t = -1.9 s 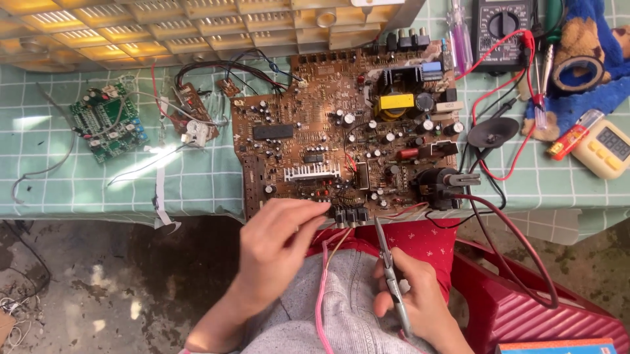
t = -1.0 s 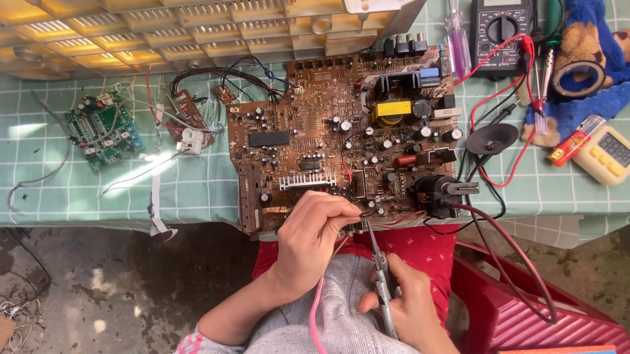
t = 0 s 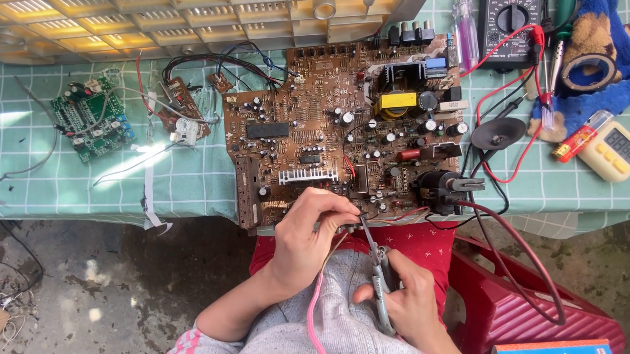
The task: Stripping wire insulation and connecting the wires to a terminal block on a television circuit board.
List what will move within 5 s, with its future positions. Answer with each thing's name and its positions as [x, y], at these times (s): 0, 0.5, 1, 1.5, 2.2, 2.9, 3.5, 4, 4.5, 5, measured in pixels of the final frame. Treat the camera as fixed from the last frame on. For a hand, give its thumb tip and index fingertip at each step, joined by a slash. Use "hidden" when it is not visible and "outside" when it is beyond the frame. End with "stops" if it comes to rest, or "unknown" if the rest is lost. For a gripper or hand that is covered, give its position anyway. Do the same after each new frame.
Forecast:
left hand: [355, 215]/[349, 209] [353, 213]/[340, 203] [354, 213]/[343, 207] [350, 210]/[338, 211] [343, 210]/[338, 214] [357, 218]/[352, 208] [376, 243]/[345, 218] [377, 238]/[335, 226] [378, 238]/[331, 225] [374, 239]/[330, 224]
right hand: [353, 295]/[387, 282] [352, 285]/[398, 284] [353, 282]/[397, 284] [351, 283]/[400, 265] [353, 276]/[404, 271] [363, 301]/[392, 291] [378, 304]/[385, 299] [368, 304]/[386, 300] [363, 304]/[382, 301] [351, 300]/[378, 300]

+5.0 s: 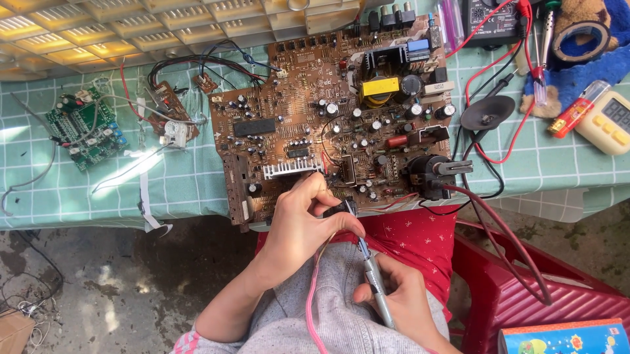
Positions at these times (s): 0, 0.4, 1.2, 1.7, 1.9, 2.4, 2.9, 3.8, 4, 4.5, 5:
grey-handled scissors: [367, 259] [375, 258] [385, 260] [383, 253] [383, 253] [382, 255] [382, 259] [380, 259] [384, 253] [388, 251] [378, 258]
thin black wire: [344, 203] [332, 204] [351, 197] [359, 198] [359, 199] [358, 202] [358, 204] [355, 206] [356, 206] [355, 207] [348, 203]
left hand: [365, 228]/[319, 215] [356, 233]/[322, 208] [340, 204]/[344, 199] [348, 204]/[350, 196] [347, 205]/[350, 198] [349, 207]/[350, 199] [345, 207]/[351, 201] [347, 207]/[347, 204] [349, 209]/[349, 203] [359, 217]/[350, 207] [367, 235]/[342, 210]
right hand: [347, 290]/[375, 289] [365, 297]/[379, 292] [408, 306]/[382, 284] [375, 295]/[384, 281] [370, 291]/[389, 283] [371, 292]/[390, 285] [402, 295]/[393, 298] [364, 298]/[385, 287] [353, 281]/[400, 277] [359, 272]/[408, 272] [379, 296]/[395, 293]

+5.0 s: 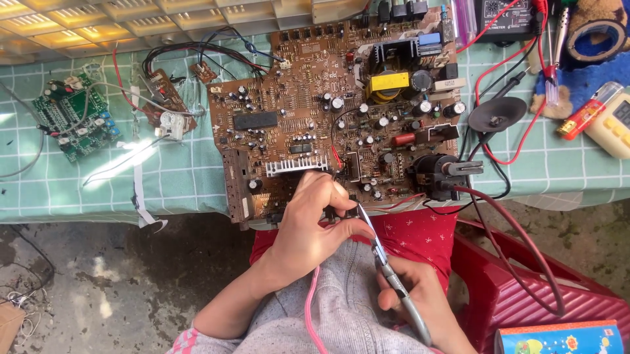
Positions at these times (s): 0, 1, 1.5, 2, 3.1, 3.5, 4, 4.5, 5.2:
left hand: [373, 237]/[347, 210] [376, 232]/[344, 214] [378, 230]/[344, 213] [373, 238]/[356, 202] [357, 210]/[358, 206] [340, 205]/[346, 200] [351, 209]/[343, 207] stops
right hand: [383, 298]/[397, 294] [392, 301]/[394, 295] [379, 299]/[388, 295] [387, 300]/[388, 295] [385, 305]/[384, 294] [382, 304]/[387, 293] [392, 317]/[382, 293] [387, 312]/[380, 290] [384, 310]/[380, 290]

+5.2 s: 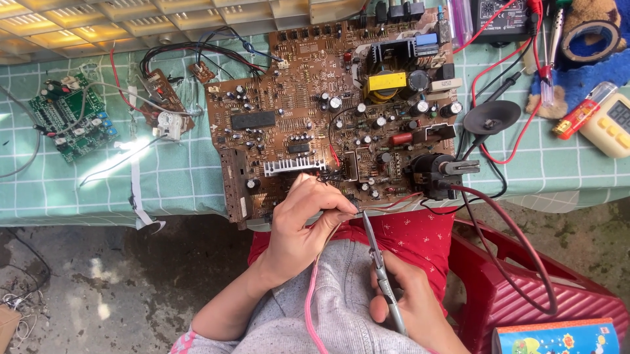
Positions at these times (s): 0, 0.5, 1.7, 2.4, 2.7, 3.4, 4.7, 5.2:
right hand: [382, 309]/[378, 289] [371, 304]/[387, 292] [355, 296]/[393, 281] [352, 291]/[395, 282] [353, 288]/[395, 282] [351, 286]/[398, 261] [404, 305]/[391, 290] [402, 306]/[394, 299]

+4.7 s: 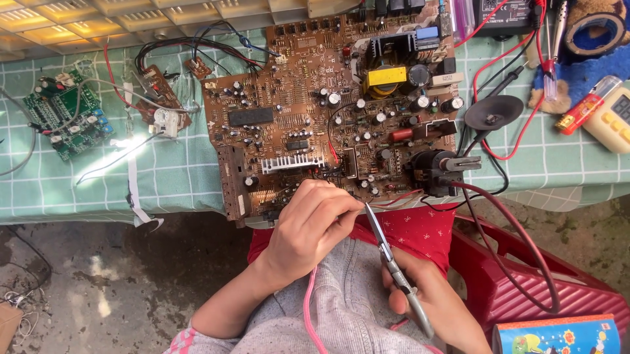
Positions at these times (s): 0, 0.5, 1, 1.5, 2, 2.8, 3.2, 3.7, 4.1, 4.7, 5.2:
grey-handled scissors: [389, 260] [390, 260] [385, 260] [378, 256] [376, 256] [384, 255] [382, 261] [389, 255] [412, 232] [392, 215] [384, 215]
thin black wire: [365, 204] [364, 204] [357, 205] [354, 201] [352, 200] [354, 196] [353, 197] [357, 201] [362, 209] [355, 202] [353, 210]
left hand: [359, 211]/[355, 203] [358, 211]/[355, 206] [372, 253]/[356, 208] [384, 243]/[342, 219] [379, 240]/[338, 222] [342, 199]/[340, 193] [345, 201]/[344, 199] [347, 207]/[347, 201] [348, 211]/[349, 204] [344, 207]/[346, 205] [343, 209]/[350, 204]
right hand: [403, 303]/[391, 287] [402, 304]/[394, 297] [389, 304]/[387, 294] [392, 301]/[388, 297] [388, 300]/[384, 297] [392, 294]/[381, 295] [389, 307]/[380, 284] [356, 284]/[396, 274] [369, 228]/[383, 223] [363, 212]/[391, 230] [359, 217]/[389, 239]

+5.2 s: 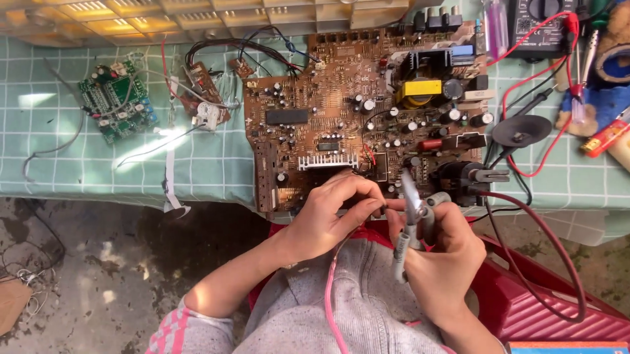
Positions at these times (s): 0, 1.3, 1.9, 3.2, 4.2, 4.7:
grey-handled scissors: [413, 214] [447, 209] [432, 218] [437, 218] [407, 249] [407, 246]
left hand: [375, 204]/[381, 201] [382, 214]/[385, 206] [381, 206]/[383, 205] [382, 220]/[376, 219] [377, 208]/[377, 204] [377, 212]/[376, 206]
right hand: [388, 214]/[417, 237] [400, 216]/[418, 226] [396, 218]/[414, 223] [419, 215]/[444, 216] [382, 263]/[427, 252] [381, 261]/[426, 254]

